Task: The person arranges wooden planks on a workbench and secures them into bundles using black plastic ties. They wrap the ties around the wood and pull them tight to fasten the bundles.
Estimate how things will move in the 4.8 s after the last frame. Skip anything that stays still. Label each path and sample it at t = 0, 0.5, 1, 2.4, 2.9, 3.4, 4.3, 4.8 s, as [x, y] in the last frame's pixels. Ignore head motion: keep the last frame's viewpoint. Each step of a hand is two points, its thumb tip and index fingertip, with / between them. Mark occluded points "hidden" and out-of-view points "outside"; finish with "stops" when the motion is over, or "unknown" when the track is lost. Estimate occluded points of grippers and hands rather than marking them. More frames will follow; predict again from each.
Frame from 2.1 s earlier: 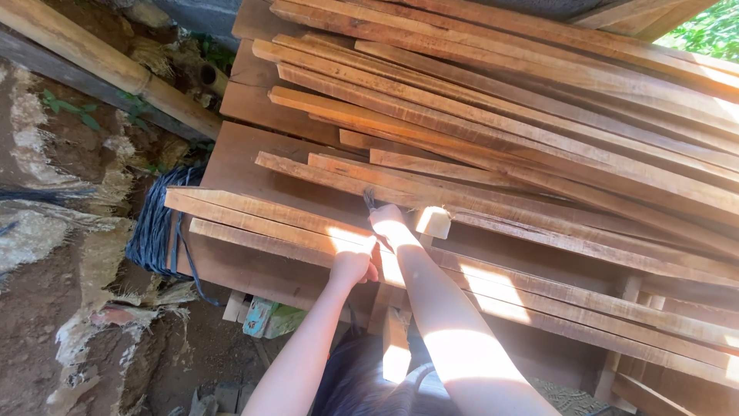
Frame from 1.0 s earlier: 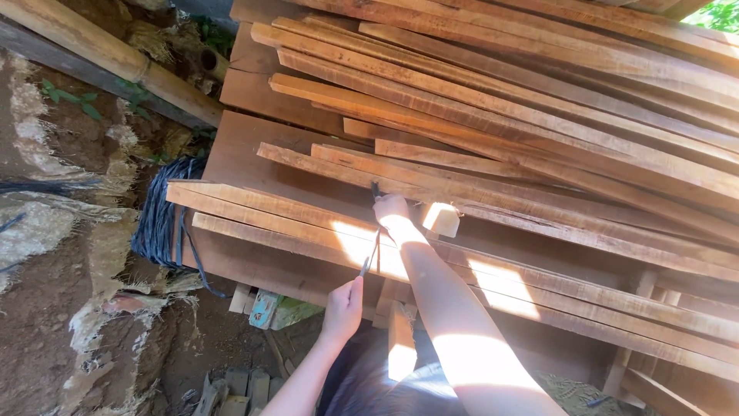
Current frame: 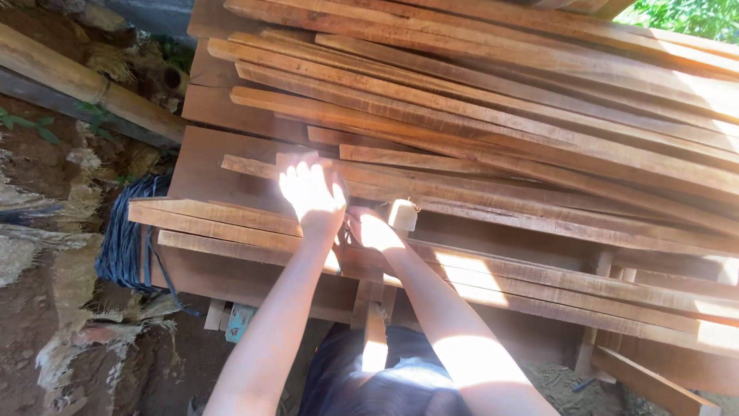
black plastic tie: [344, 233] [346, 222] [345, 218] [347, 223] [347, 229] [342, 228] [336, 227] [336, 229]
left hand: [337, 173]/[322, 161] [337, 227]/[334, 225] [327, 205]/[338, 212] [345, 221]/[342, 219] [329, 215]/[327, 220] [340, 207]/[335, 209] [333, 193]/[329, 207] [331, 190]/[334, 212]
right hand: [341, 217]/[342, 226] [335, 216]/[341, 222] [339, 211]/[344, 217] [350, 230]/[347, 223] [368, 263]/[372, 254] [358, 252]/[357, 237] [348, 273]/[354, 266] [338, 273]/[345, 276]

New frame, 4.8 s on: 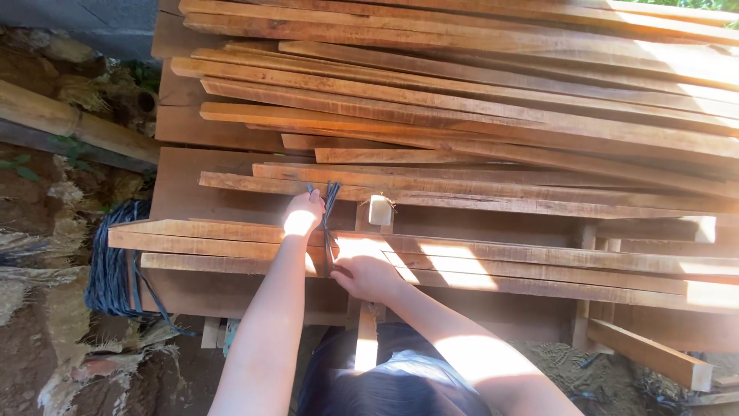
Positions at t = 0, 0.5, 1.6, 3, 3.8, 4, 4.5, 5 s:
black plastic tie: [327, 229] [334, 230] [337, 233] [333, 233] [329, 243] stops
black plastic tie: hidden hidden hidden hidden hidden hidden [148, 263] [115, 267]
left hand: [317, 191]/[324, 212] [328, 198]/[326, 204] [310, 266]/[263, 265] [332, 253]/[322, 255] [257, 298]/[253, 279] [173, 296]/[176, 292] [114, 298]/[115, 280] [136, 301]/[133, 283]
right hand: [334, 272]/[342, 274] [331, 223]/[329, 223] [336, 244]/[341, 220] [333, 246]/[333, 246] [241, 270]/[236, 246] [173, 295]/[176, 285] [133, 262]/[148, 266] [113, 273]/[108, 272]

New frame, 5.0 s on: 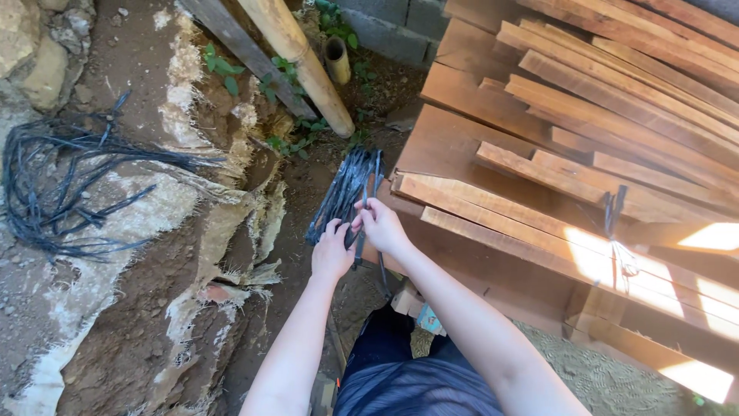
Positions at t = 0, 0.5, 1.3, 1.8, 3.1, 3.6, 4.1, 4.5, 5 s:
black plastic tie: [365, 208] [446, 212] [669, 283] outside outside outside outside outside outside
left hand: [352, 246]/[347, 226] [370, 282]/[352, 247] [578, 307]/[582, 289] [698, 340]/[686, 319] outside outside outside outside outside
right hand: [362, 212]/[354, 209] [449, 227]/[439, 219] [670, 290]/[653, 289] outside outside outside outside outside outside

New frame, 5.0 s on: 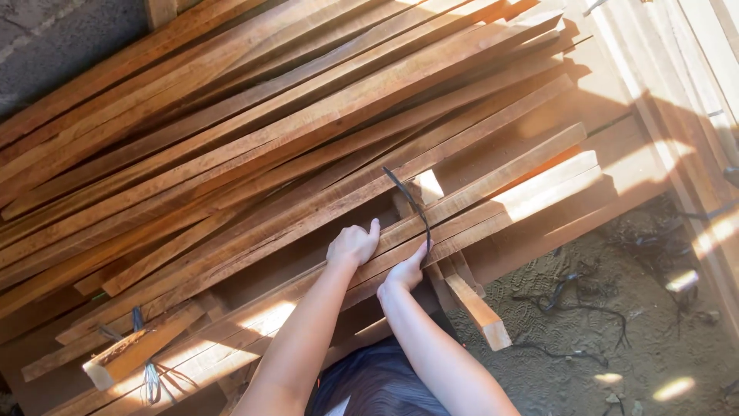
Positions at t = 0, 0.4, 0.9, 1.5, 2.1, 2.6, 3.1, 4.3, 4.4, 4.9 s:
black plastic tie: [427, 233] [425, 232] [408, 265] [421, 336] [395, 293] [371, 283] [348, 215] [359, 237] [345, 217] [328, 222]
left hand: [377, 224]/[367, 246] [374, 219]/[366, 236] [349, 293]/[329, 247] [348, 295]/[329, 251] [355, 264]/[334, 251] [348, 234]/[336, 237] [354, 226]/[355, 236] [340, 226]/[338, 237] [338, 227]/[335, 238] [329, 226]/[332, 236]
right hand: [426, 229]/[408, 248] [425, 231]/[407, 248] [387, 283]/[397, 280] [429, 338]/[427, 342] [394, 294]/[391, 290] [369, 272]/[367, 274] [383, 287]/[383, 296] [362, 228]/[348, 218] [353, 223]/[342, 217] [341, 241]/[336, 238]

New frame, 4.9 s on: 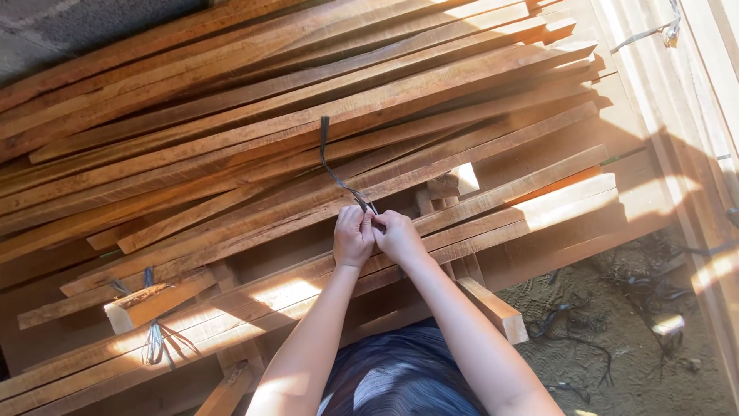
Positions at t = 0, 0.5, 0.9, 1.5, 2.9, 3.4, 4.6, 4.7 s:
black plastic tie: [367, 208] [371, 203] [366, 210] [383, 213] [381, 211] [378, 218] stops
left hand: [371, 210]/[372, 221] [379, 208]/[384, 211] [375, 204]/[379, 215] [381, 209]/[383, 217] [379, 220]/[379, 223] [378, 215]/[378, 219] [370, 196]/[369, 207] [370, 193]/[368, 206]
right hand: [375, 229]/[370, 226] [375, 220]/[373, 222] [373, 223]/[368, 221] [389, 207]/[381, 212] [388, 222]/[382, 222] [385, 234]/[382, 230] [383, 244]/[383, 249] [381, 245]/[383, 248]

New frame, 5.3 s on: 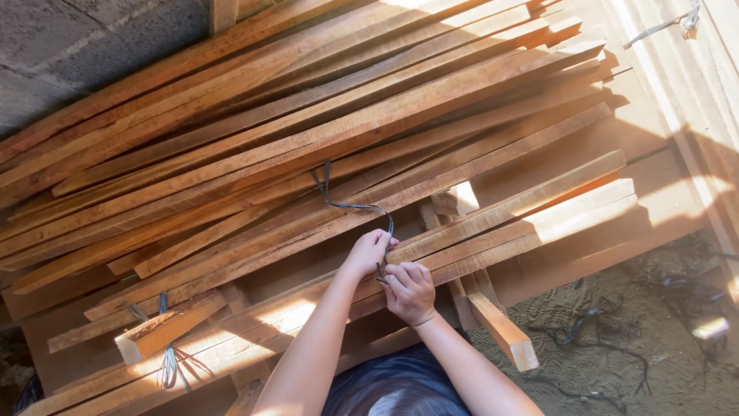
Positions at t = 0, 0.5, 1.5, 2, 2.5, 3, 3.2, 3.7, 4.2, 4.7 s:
black plastic tie: [388, 240] [378, 232] [381, 242] [384, 239] [386, 235] [382, 240] [382, 233] [381, 239] [375, 239] [369, 244]
left hand: [390, 236]/[395, 244] [380, 223]/[383, 231] [377, 229]/[386, 231] [369, 231]/[372, 252] [386, 241]/[385, 245] [386, 238]/[390, 248] [383, 231]/[390, 242] [375, 223]/[378, 237] [367, 227]/[373, 238] [360, 237]/[370, 247]
right hand: [379, 278]/[384, 279] [379, 274]/[385, 277] [383, 280]/[387, 281] [381, 281]/[384, 280] [380, 279]/[385, 279] [381, 278]/[385, 278] [381, 275]/[383, 275] [384, 280]/[387, 283] [382, 251]/[379, 258] [374, 254]/[375, 261]

